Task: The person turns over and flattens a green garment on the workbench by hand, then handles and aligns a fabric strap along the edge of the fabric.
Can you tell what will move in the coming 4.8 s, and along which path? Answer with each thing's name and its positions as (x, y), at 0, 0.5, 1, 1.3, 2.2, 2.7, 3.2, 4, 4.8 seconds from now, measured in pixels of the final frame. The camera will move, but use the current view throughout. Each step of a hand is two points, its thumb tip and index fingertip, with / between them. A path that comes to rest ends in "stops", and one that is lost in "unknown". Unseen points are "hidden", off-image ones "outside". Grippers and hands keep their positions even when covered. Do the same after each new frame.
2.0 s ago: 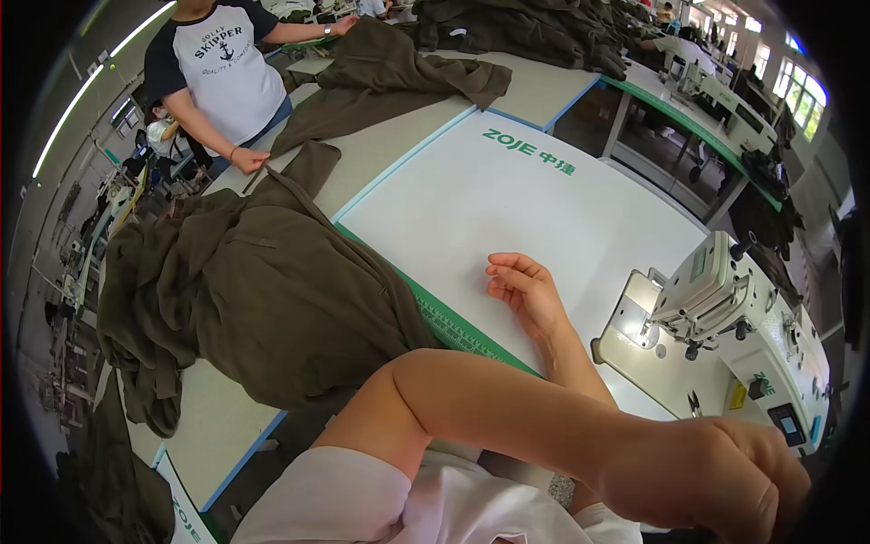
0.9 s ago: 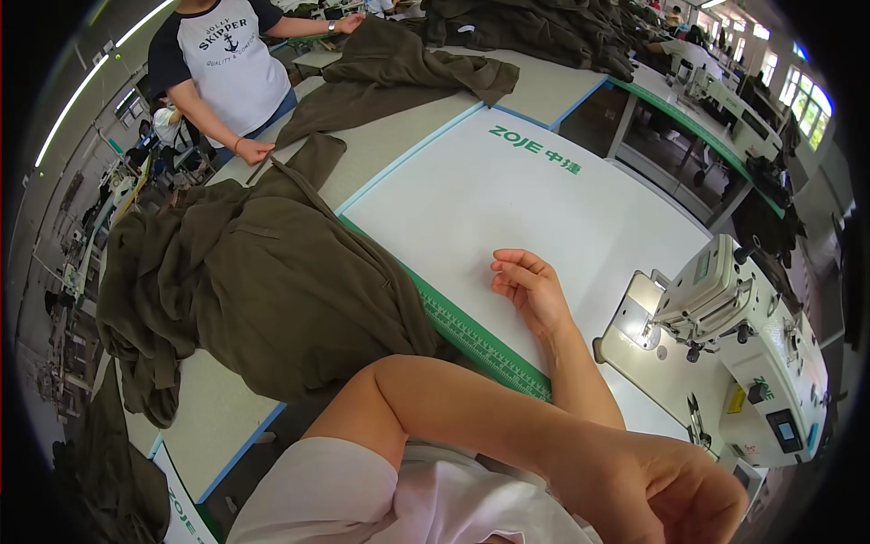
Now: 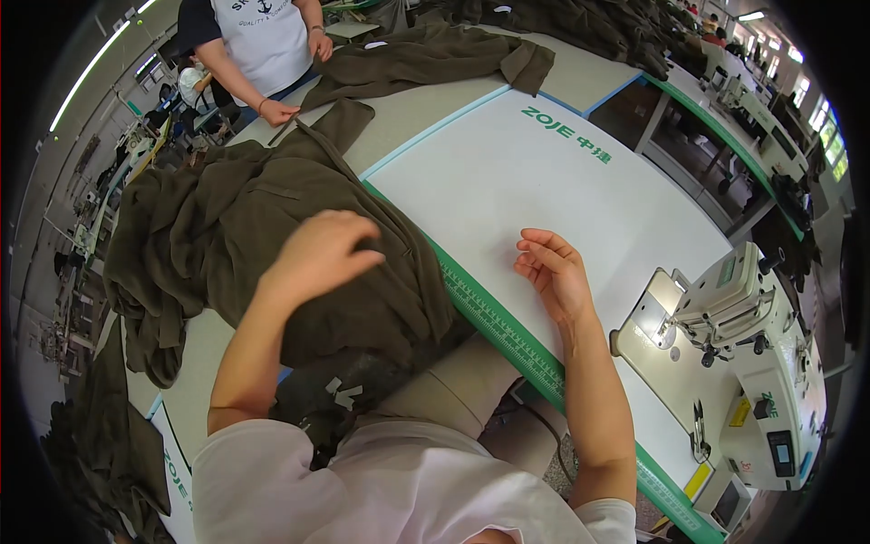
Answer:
olive green fleece jacket: (353, 283) (333, 262) (320, 282) (325, 274) (309, 294) (311, 296) (311, 296) (303, 295) (311, 293)
left hand: (368, 260)/(366, 241) (264, 247)/(254, 243) (279, 331)/(280, 322) (322, 288)/(317, 255) (231, 286)/(222, 269) (250, 290)/(237, 271) (257, 290)/(244, 272) stops
right hand: (533, 244)/(525, 234) (532, 247)/(523, 236) (530, 248)/(523, 237) (531, 247)/(524, 236) (448, 291)/(445, 272) (386, 302)/(389, 274) (383, 299)/(385, 295) (361, 310)/(362, 291) (377, 314)/(376, 304)

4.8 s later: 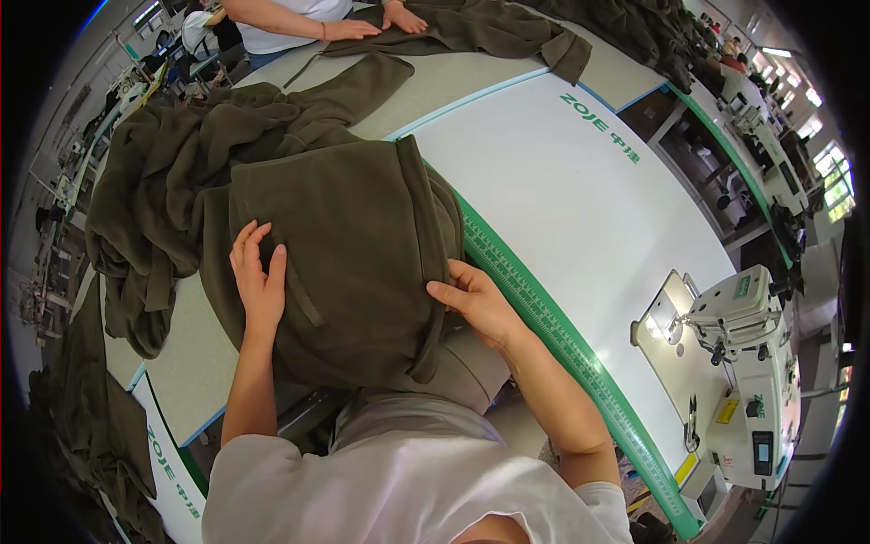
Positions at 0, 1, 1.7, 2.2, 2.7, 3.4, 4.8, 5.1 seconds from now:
olive green fleece jacket: (347, 256) (351, 245) (355, 243) (349, 247) (299, 269) (303, 267) (506, 225) (508, 221)
left hand: (279, 248)/(267, 227) (280, 247)/(273, 227) (280, 247)/(274, 227) (281, 246)/(275, 226) (282, 242)/(273, 221) (273, 230)/(266, 209) (397, 166)/(427, 163) (420, 185)/(431, 169)
right hand: (428, 285)/(421, 273) (443, 321)/(424, 306) (439, 317)/(435, 316) (430, 319)/(428, 312) (332, 415)/(295, 385) (426, 283)/(430, 257) (624, 291)/(636, 248) (685, 203)/(697, 172)

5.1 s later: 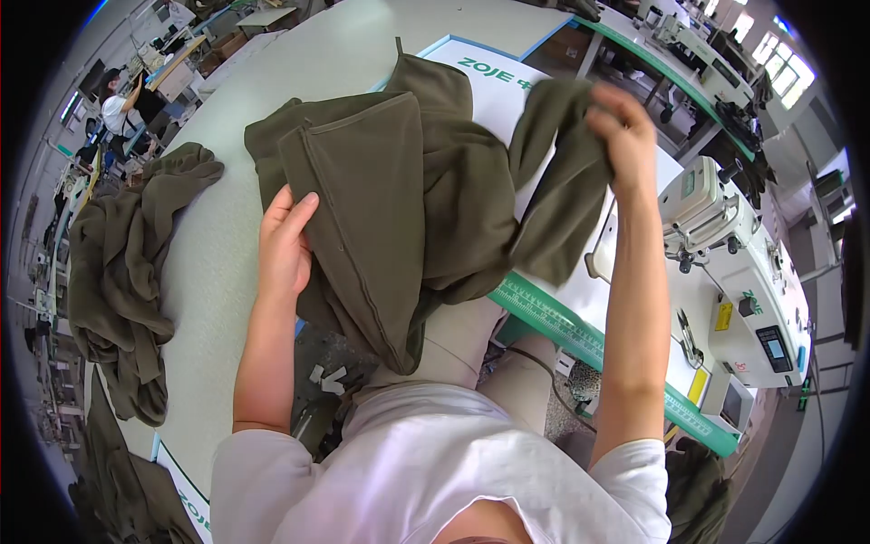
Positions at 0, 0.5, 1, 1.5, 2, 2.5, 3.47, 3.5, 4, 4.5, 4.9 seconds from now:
olive green fleece jacket: (401, 197) (390, 187) (402, 190) (419, 172) (447, 171) (471, 195) (479, 140) (476, 118) (402, 238) (380, 228) (384, 215)
left hand: (311, 194)/(319, 175) (368, 186)/(378, 167) (402, 177)/(412, 163) (394, 169)/(409, 141) (324, 90)/(354, 67) (287, 112)/(294, 101) outside outside (377, 150)/(389, 121) (503, 238)/(519, 216) (510, 214)/(521, 186)
right hand: (588, 118)/(593, 84) (410, 250)/(412, 239) (423, 263)/(430, 260) (414, 284)/(429, 265) (392, 327)/(393, 309) (593, 223)/(584, 211) (587, 179)/(586, 153) (597, 179)/(596, 152) (462, 350)/(459, 326) (475, 345)/(462, 331) (480, 338)/(469, 324)

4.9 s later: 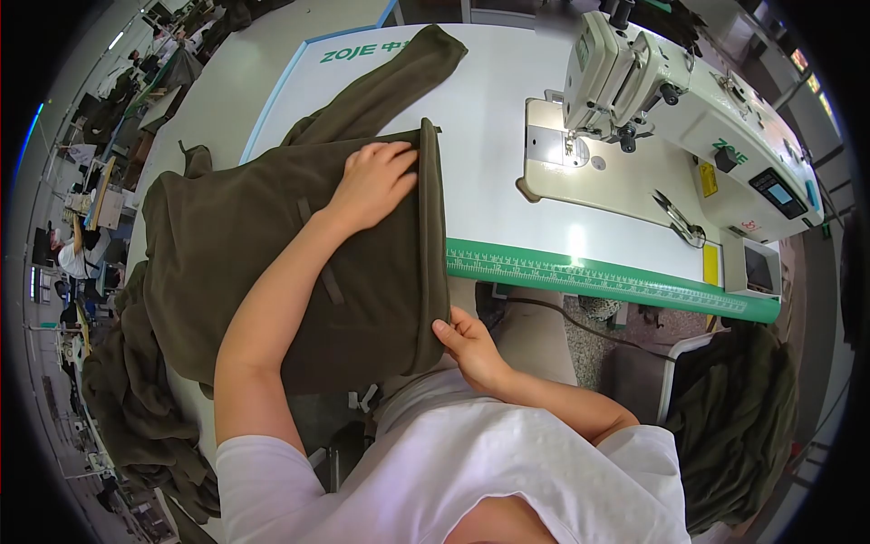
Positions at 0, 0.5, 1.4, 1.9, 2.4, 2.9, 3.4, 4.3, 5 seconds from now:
olive green fleece jacket: (288, 252) (285, 248) (350, 246) (349, 232) (334, 233) (334, 221) (335, 223) (331, 232) (339, 233)
thin olive fabric strap: (578, 324) (578, 324) (578, 324) (578, 324) (578, 324) (578, 324) (578, 324) (578, 324) (542, 305)
left hand: (413, 183)/(413, 149) (427, 144)/(416, 134) (420, 105)/(419, 100) (396, 117)/(391, 92) (462, 153)/(457, 112) (427, 201)/(411, 156) (475, 249)/(475, 195) (500, 405)/(500, 391) (535, 400)/(539, 387)
right hand: (436, 321)/(420, 312) (430, 325)/(416, 313) (510, 297)/(499, 282) (501, 288)/(491, 275) (501, 284)/(488, 276) (501, 281)/(490, 274) (499, 282)/(489, 273) (504, 295)/(498, 286) (535, 311)/(539, 297)

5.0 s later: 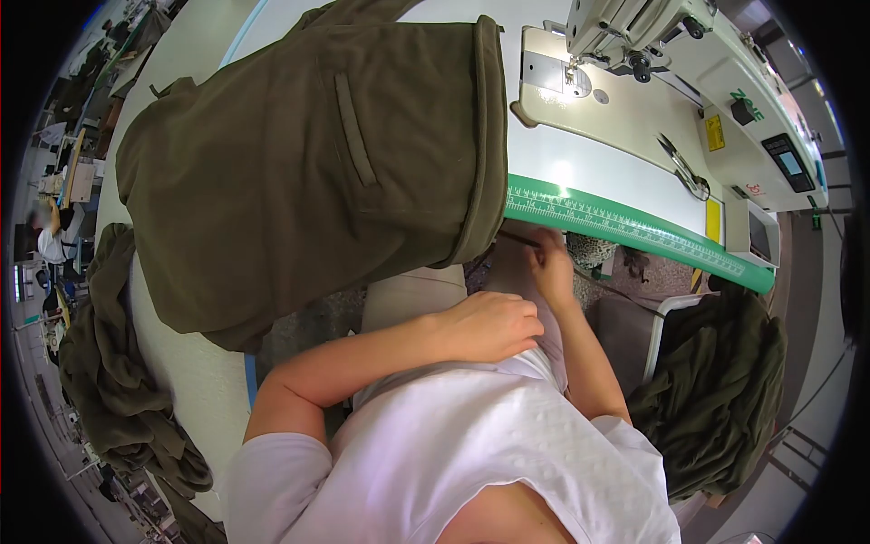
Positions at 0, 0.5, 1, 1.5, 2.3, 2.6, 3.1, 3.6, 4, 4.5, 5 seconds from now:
thin olive fabric strap: (533, 245) (524, 246) (526, 273) (551, 283) (633, 389) (632, 404) (550, 410) (609, 345) (604, 337) (584, 318) (567, 309)
left hand: (529, 349)/(533, 335) (512, 318)/(520, 295) (506, 284)/(503, 291) (487, 316)/(483, 333) (102, 265)/(103, 279) (313, 249)/(330, 232) (421, 425)/(422, 411) (481, 398)/(476, 385) (491, 380)/(478, 367) (484, 362)/(479, 354) (483, 361)/(480, 354)
right hand: (525, 251)/(529, 237) (539, 254)/(542, 242) (545, 272)/(549, 268) (605, 265)/(605, 262) (364, 430)/(338, 423) (472, 339)/(459, 308) (509, 370)/(498, 337) (558, 289)/(560, 284) (590, 289)/(592, 290) (647, 277)/(653, 276) (524, 273)/(529, 270)

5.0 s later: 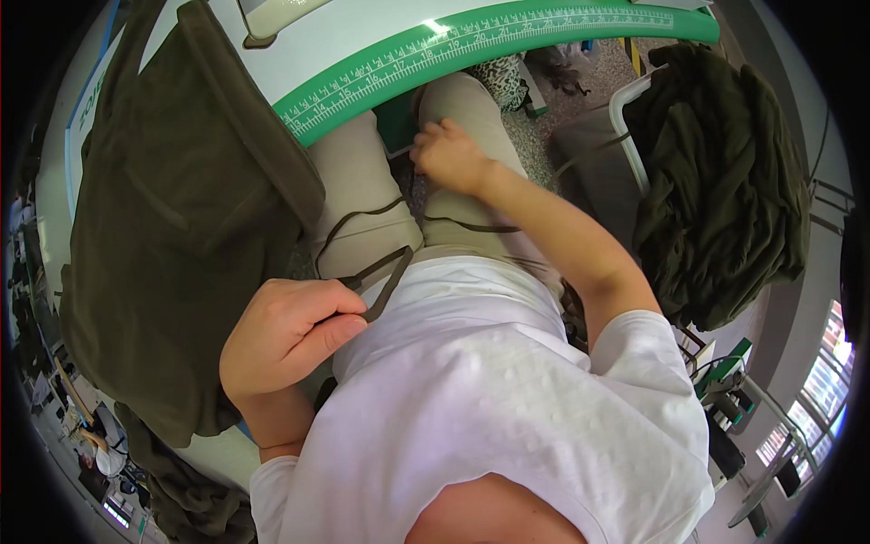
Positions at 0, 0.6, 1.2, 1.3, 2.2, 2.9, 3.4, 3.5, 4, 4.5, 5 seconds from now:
thin olive fabric strap: (381, 211) (363, 215) (386, 208) (392, 208) (402, 214) (410, 211) (360, 208) (358, 213) (426, 215) (372, 226) (372, 217)
left hand: (359, 329)/(355, 321) (291, 295)/(293, 292) (295, 287)/(297, 286) (296, 283)/(298, 282) (308, 284)/(312, 285) (314, 281)/(316, 281) (414, 277)/(409, 273) (404, 285)/(400, 281) (322, 267)/(322, 267) (293, 259)/(292, 261) (343, 238)/(329, 241)
right hand: (423, 166)/(427, 159) (435, 237)/(430, 234) (629, 103)/(633, 91) (585, 171)/(583, 159) (515, 261)/(515, 261) (547, 203)/(551, 196) (436, 298)/(393, 253) (437, 288)/(413, 264) (544, 177)/(528, 156) (449, 235)/(404, 197) (371, 241)/(350, 214)

